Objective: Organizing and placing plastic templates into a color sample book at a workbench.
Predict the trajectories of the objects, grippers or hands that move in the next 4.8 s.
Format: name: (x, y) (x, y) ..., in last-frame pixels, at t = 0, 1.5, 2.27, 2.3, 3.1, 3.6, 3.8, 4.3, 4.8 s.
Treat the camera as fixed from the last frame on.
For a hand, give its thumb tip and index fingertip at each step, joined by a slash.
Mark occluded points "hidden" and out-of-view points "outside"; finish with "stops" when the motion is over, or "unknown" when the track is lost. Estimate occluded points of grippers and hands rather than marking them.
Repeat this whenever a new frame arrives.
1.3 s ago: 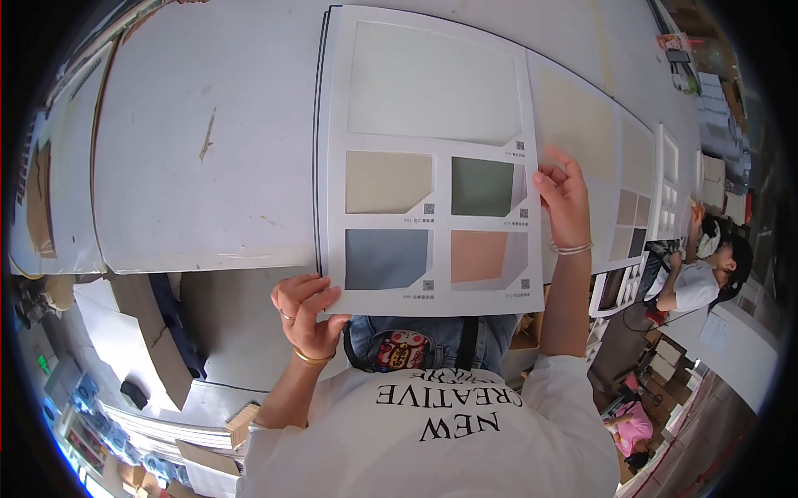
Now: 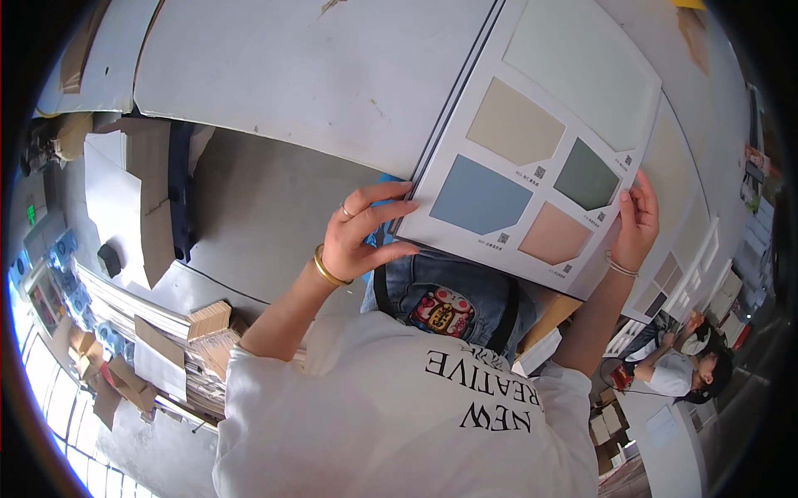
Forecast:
white plastic template with five windows and QR codes: (552, 137) (549, 132) (552, 130) (553, 129) (557, 132) (558, 133) (560, 132) (569, 124) (568, 124)
left hand: (416, 252)/(411, 205) (445, 124)/(467, 101) (500, 17)/outside (500, 13)/outside (505, 13)/outside (502, 13)/outside (499, 14)/outside (499, 13)/outside (509, 13)/outside
right hand: (624, 192)/(638, 172) (615, 196)/(633, 175) (612, 197)/(628, 176) (611, 198)/(628, 177) (607, 202)/(625, 180) (601, 204)/(621, 181) (599, 204)/(619, 182) (608, 200)/(630, 180) (633, 112)/(647, 94)

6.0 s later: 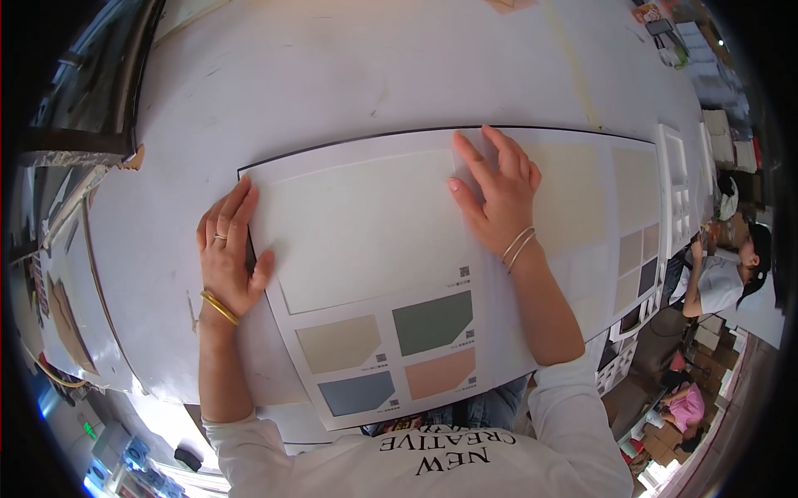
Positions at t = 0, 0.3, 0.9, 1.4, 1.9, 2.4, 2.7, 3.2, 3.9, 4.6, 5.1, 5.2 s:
white plastic template with five windows and QR codes: (377, 286) (376, 289) (388, 277) (379, 286) (376, 286) (374, 287) (381, 285) (390, 273) (384, 278) (383, 305) (373, 282) (369, 279)
right hand: (459, 181)/(461, 141) (460, 182)/(463, 141) (466, 180)/(466, 139) (465, 180)/(465, 140) (467, 179)/(462, 143) (464, 176)/(459, 140) (468, 173)/(462, 139) (475, 153)/(465, 125) (391, 387)/(371, 381) (362, 414)/(345, 409) (349, 419)/(338, 410) (346, 419)/(337, 410)

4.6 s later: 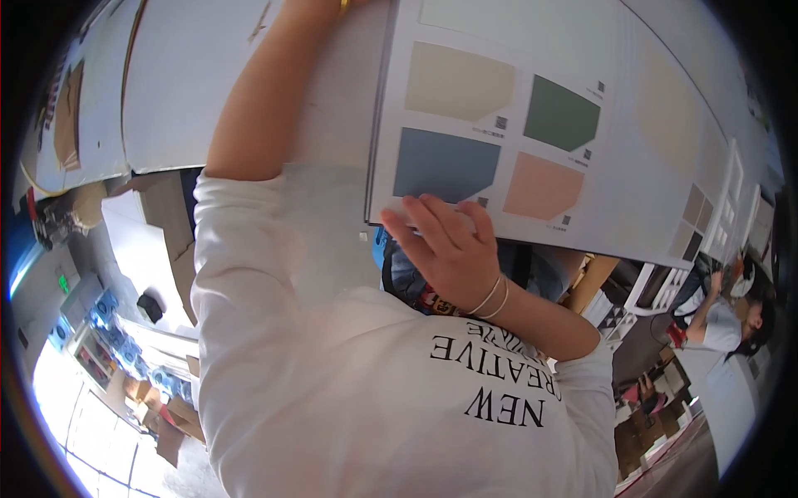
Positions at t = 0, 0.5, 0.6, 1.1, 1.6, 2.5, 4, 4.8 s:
white plastic template with five windows and QR codes: (526, 67) (508, 57) (502, 55) (482, 49) (518, 61) (516, 63) (508, 70) (520, 66)
right hand: (413, 232)/(398, 212) (391, 236)/(386, 211) (387, 235)/(385, 211) (447, 256)/(437, 231) (511, 255)/(506, 233) (496, 262)/(495, 231) (478, 268)/(469, 240) (483, 273)/(480, 236)

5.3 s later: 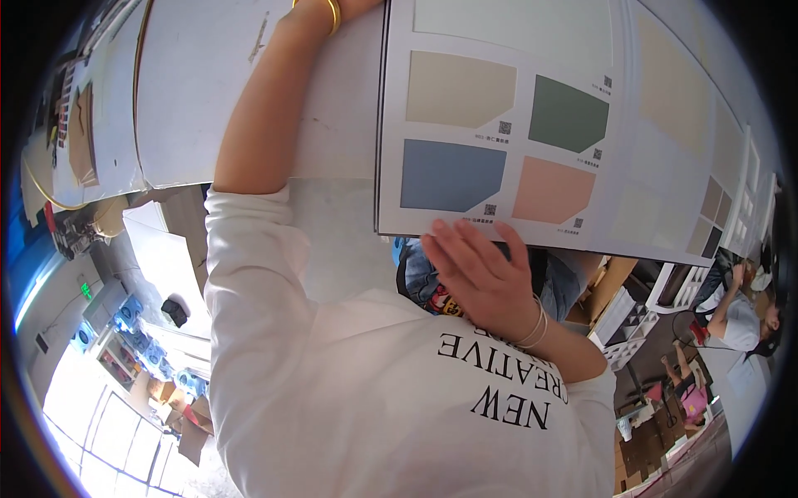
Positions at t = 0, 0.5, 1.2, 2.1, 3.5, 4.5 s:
right hand: (458, 270)/(438, 241) (425, 278)/(408, 233) unknown

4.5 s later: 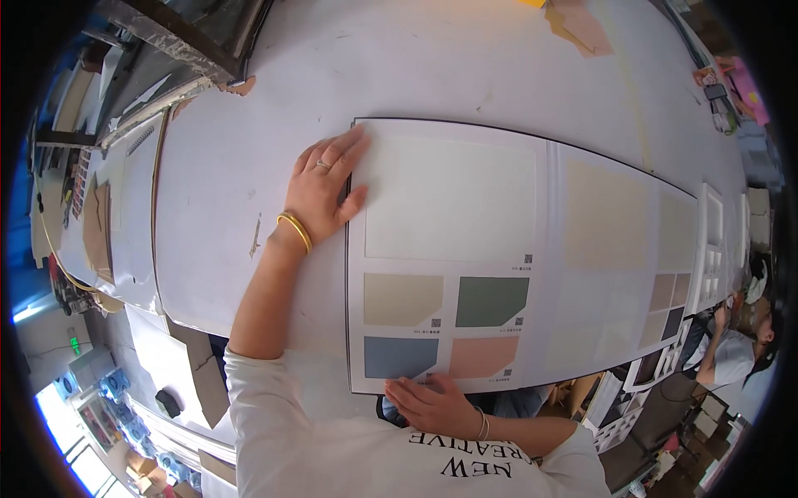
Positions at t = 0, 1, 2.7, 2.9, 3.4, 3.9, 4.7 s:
left hand: (359, 188)/(365, 140) (355, 182)/(362, 135) (355, 169)/(363, 129) (355, 167)/(364, 128) unknown

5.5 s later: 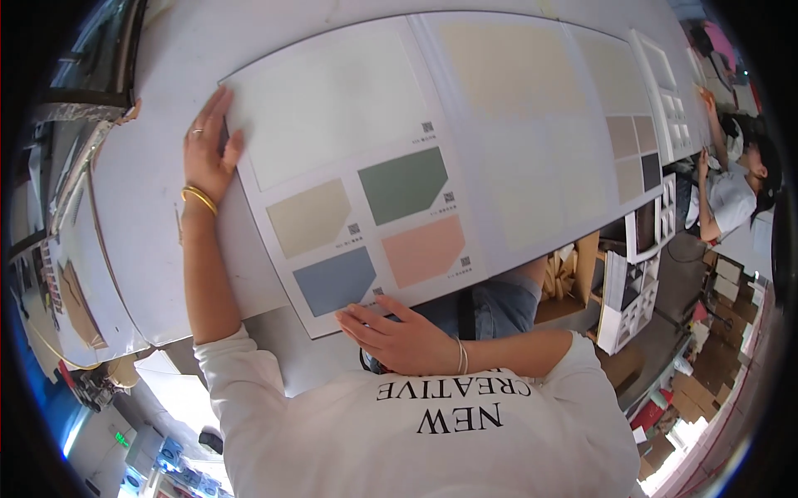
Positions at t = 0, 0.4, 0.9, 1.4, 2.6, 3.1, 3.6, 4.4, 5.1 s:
right hand: (377, 349)/(350, 323) (374, 344)/(350, 323) (371, 346)/(350, 325) (372, 346)/(346, 323) (369, 346)/(341, 325) (494, 291)/(499, 262) (520, 280)/(516, 240) (518, 263)/(502, 229) (523, 260)/(508, 225)

